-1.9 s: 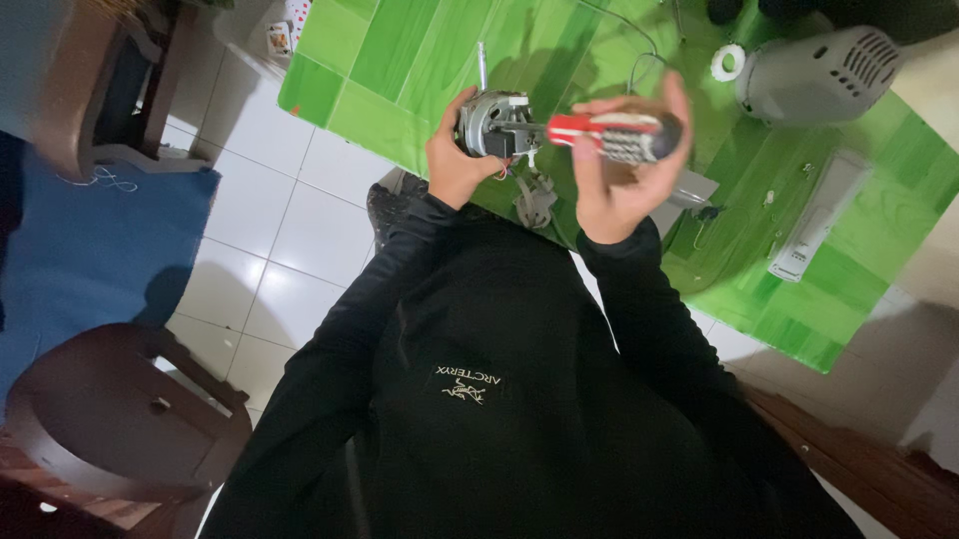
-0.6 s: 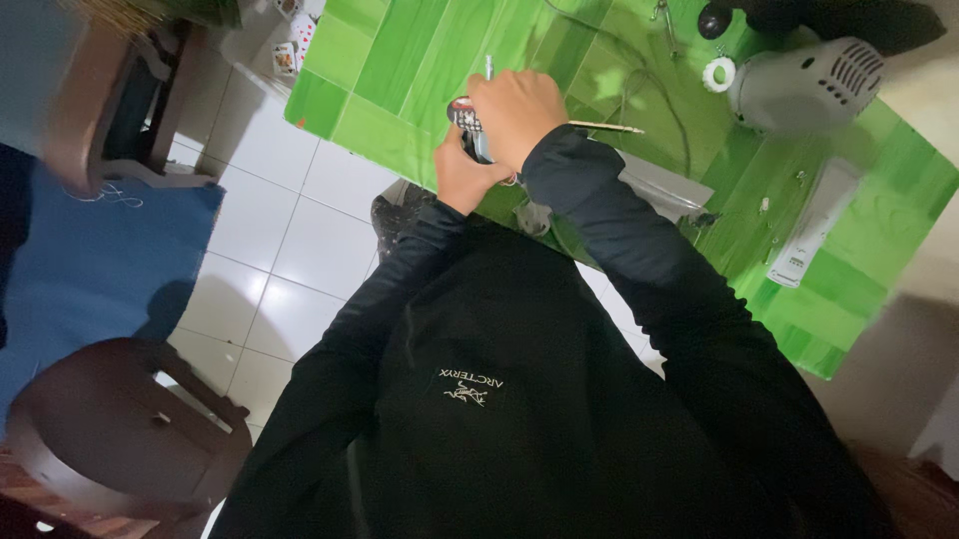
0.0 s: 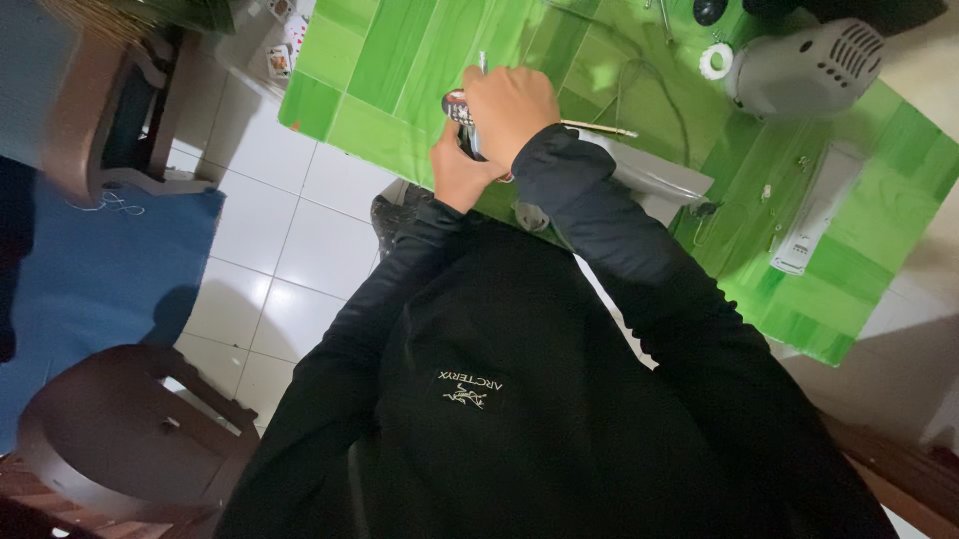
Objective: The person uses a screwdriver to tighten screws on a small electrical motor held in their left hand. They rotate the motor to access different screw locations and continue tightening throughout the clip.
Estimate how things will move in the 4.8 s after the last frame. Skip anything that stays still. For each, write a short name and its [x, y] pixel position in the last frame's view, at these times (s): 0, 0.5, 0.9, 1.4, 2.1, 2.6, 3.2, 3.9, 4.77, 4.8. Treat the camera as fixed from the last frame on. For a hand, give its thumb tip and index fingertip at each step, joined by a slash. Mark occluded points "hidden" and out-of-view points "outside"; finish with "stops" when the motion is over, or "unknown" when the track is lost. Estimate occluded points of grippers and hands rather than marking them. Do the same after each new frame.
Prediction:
red and black screwdriver: [498, 114] [494, 115] [500, 115] [620, 76] [588, 125] [567, 116] [563, 114] [569, 115] stops
left hand: [513, 156]/[481, 111] [516, 155]/[481, 111] [519, 156]/[479, 109] [514, 165]/[473, 102] stops
right hand: [494, 118]/[489, 92] [491, 120]/[487, 87] [501, 123]/[495, 87] [583, 104]/[633, 23] [569, 134]/[637, 98] [586, 132]/[617, 79] [589, 137]/[626, 82] [589, 128]/[637, 76] [597, 135]/[643, 92] [598, 132]/[644, 86]

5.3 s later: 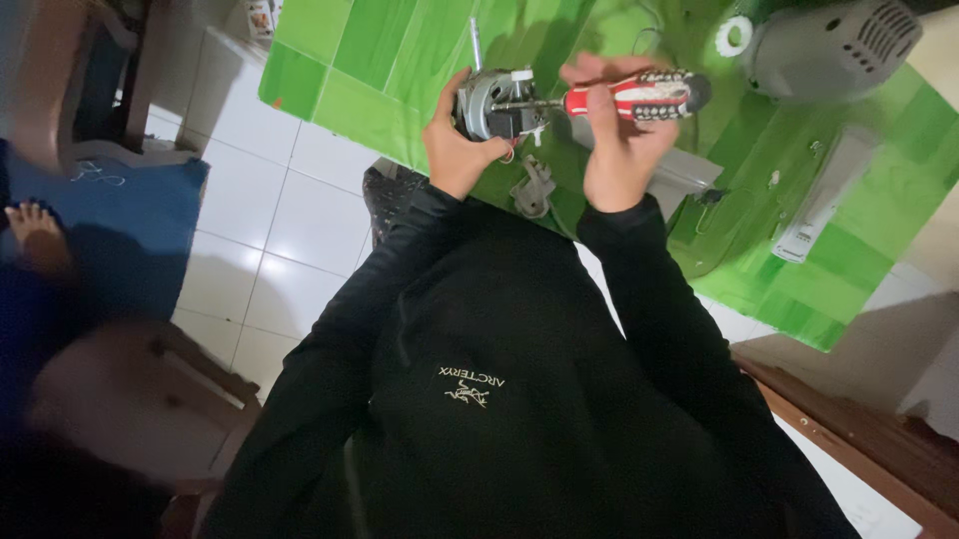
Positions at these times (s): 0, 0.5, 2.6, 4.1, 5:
round silver electric motor: [482, 105] [488, 109] [494, 105] [488, 90] [469, 52]
red and black screwdriver: [611, 99] [561, 36] hidden [615, 151] [614, 163]
gearbox with black capacitor: [514, 114] [518, 119] [514, 118] [563, 149] [562, 144]
left hand: [509, 138]/[469, 67] [512, 142]/[470, 73] [513, 138]/[485, 65] [494, 133]/[465, 55] [465, 77]/[456, 45]
right hand: [597, 87]/[633, 52] [533, 70]/[545, 35] unknown

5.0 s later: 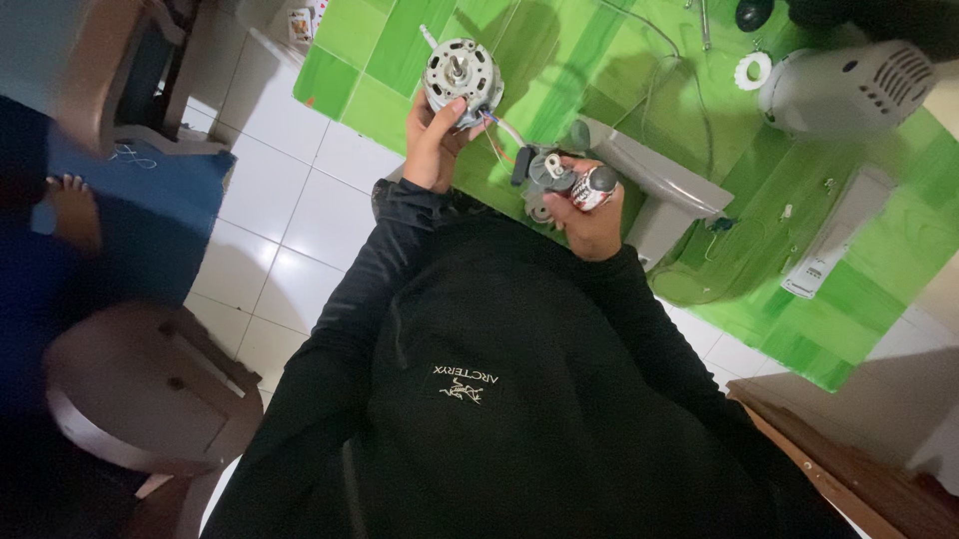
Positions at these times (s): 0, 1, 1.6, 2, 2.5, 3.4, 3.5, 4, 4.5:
round silver electric motor: [462, 79] [442, 67] [436, 63] [431, 61] [414, 68] [428, 90] [434, 91] [460, 115] [467, 113]
red and black screwdriver: [592, 190] [591, 147] [569, 158] [559, 159] [554, 157] [556, 153] [564, 159] [616, 131] [652, 130]
gearbox with black capacitor: [544, 169] [551, 117] [549, 114] [542, 113] [531, 117] [523, 130] [528, 144] [496, 194] [496, 194]
small gray plastic pivot bracket: [541, 205] [533, 185] [523, 181] [522, 177] [519, 175] [523, 172] [525, 173] [533, 160] [533, 160]
left hand: [456, 102]/[452, 72] [433, 78]/[442, 73] [428, 70]/[439, 67] [419, 69]/[437, 66] [407, 82]/[417, 76] [425, 114]/[418, 83] [433, 119]/[423, 83] [468, 147]/[437, 82] [471, 146]/[448, 83]
right hand: [551, 200]/[569, 172] [557, 143]/[549, 131] [575, 121]/[551, 136] [567, 119]/[550, 132] [551, 126]/[539, 138] [552, 121]/[547, 137] [560, 130]/[553, 141] [602, 154]/[617, 117] [664, 138]/[653, 119]

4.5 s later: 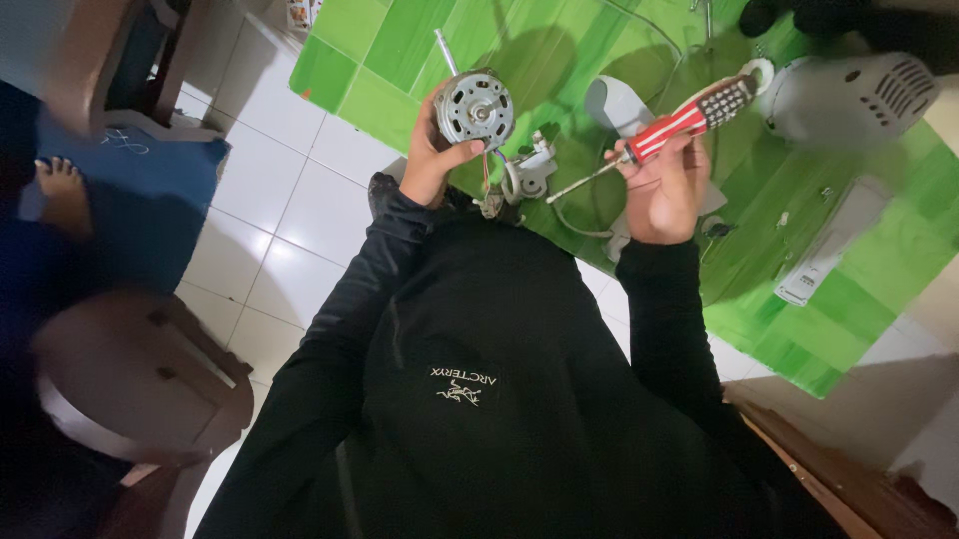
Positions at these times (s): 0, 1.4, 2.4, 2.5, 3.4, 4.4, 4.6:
round silver electric motor: [475, 112] [484, 72] [534, 56] [549, 53] [621, 95] [615, 64] [614, 57]
red and black screwdriver: [664, 133] [686, 211] [694, 289] [688, 298] [732, 282] [782, 100] [779, 86]
left hand: [479, 146]/[455, 81] [474, 85]/[470, 68] [528, 47]/[537, 40] [540, 44]/[551, 40] [615, 107]/[630, 63] [611, 71]/[602, 40] [610, 67]/[603, 37]
right hand: [677, 142]/[665, 122] [668, 225]/[673, 203] [680, 288]/[687, 286] [675, 298]/[679, 298] [717, 280]/[735, 271] [754, 101]/[789, 89] [748, 88]/[790, 71]

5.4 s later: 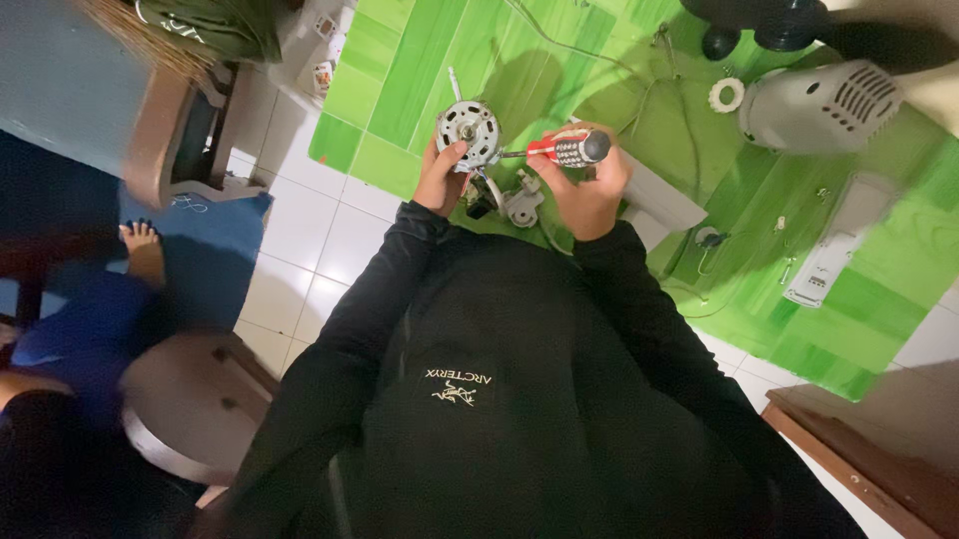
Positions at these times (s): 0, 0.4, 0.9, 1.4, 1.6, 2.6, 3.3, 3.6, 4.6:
round silver electric motor: [468, 135] [470, 135] [472, 137] [477, 138] [468, 136] [454, 119] [449, 110] [449, 111] [466, 114]
red and black screwdriver: [557, 148] [550, 149] [548, 148] [513, 148] [518, 151] [586, 120] [519, 183] [508, 176] [558, 173]
gearbox with black capacitor: [479, 199] [479, 199] [479, 199] [479, 199] [479, 199] [479, 199] [479, 199] [478, 183] [494, 174]
left hand: [460, 143]/[457, 115] [463, 147]/[458, 116] [465, 147]/[458, 117] [471, 151]/[465, 120] [462, 146]/[456, 117] [438, 126]/[454, 116] [434, 115]/[455, 104] [434, 117]/[455, 104] [456, 126]/[455, 106]
right hand: [531, 156]/[565, 135] [524, 158]/[562, 133] [518, 157]/[560, 131] [481, 159]/[526, 126] [487, 154]/[527, 123] [556, 121]/[613, 68] [496, 200]/[512, 175] [486, 197]/[502, 165] [535, 191]/[542, 168]

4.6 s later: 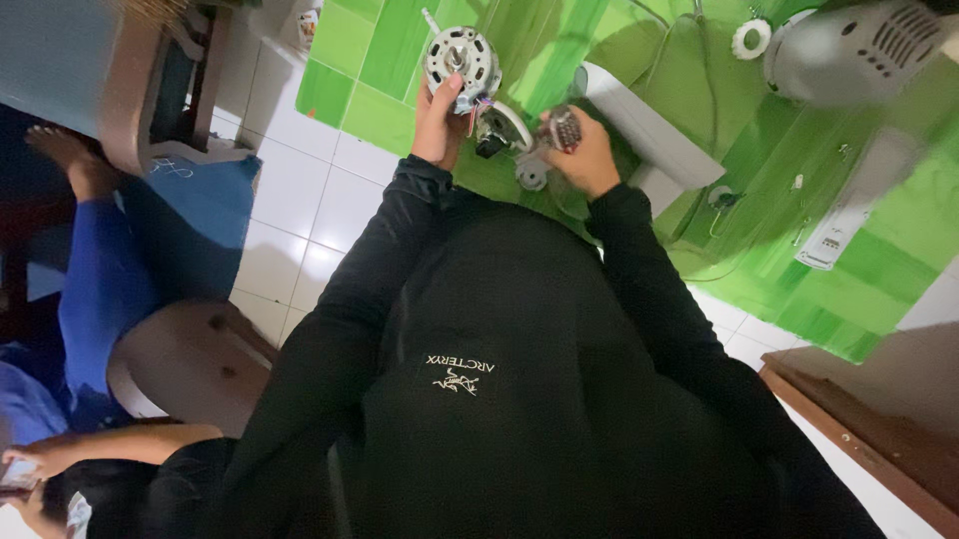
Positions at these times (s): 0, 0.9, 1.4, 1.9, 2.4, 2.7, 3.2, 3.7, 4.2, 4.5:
round silver electric motor: [462, 66] [443, 110] [443, 109] [442, 76] [464, 67] [466, 66] [475, 75] [459, 73] [436, 69] [439, 75]
red and black screwdriver: [562, 132] [525, 126] [533, 129] [567, 113] [563, 121] [574, 146] [666, 132] [646, 127] [582, 89] [560, 79]
gearbox with black capacitor: [496, 135] [535, 137] [536, 140] [549, 131] [550, 143] [523, 131] stops
left hand: [452, 80]/[449, 57] [427, 125]/[448, 97] [424, 124]/[444, 99] [447, 96]/[425, 55] [475, 89]/[438, 45] [477, 85]/[443, 40] [489, 94]/[454, 45] [453, 85]/[444, 58] [421, 77]/[441, 66] [427, 81]/[444, 73]
right hand: [537, 152]/[544, 127] [512, 143]/[530, 121] [517, 147]/[535, 124] [538, 127]/[557, 112] [536, 133]/[572, 102] [558, 157]/[579, 124] [675, 127]/[679, 95] [656, 121]/[679, 100] [566, 93]/[616, 62] [540, 86]/[590, 49]

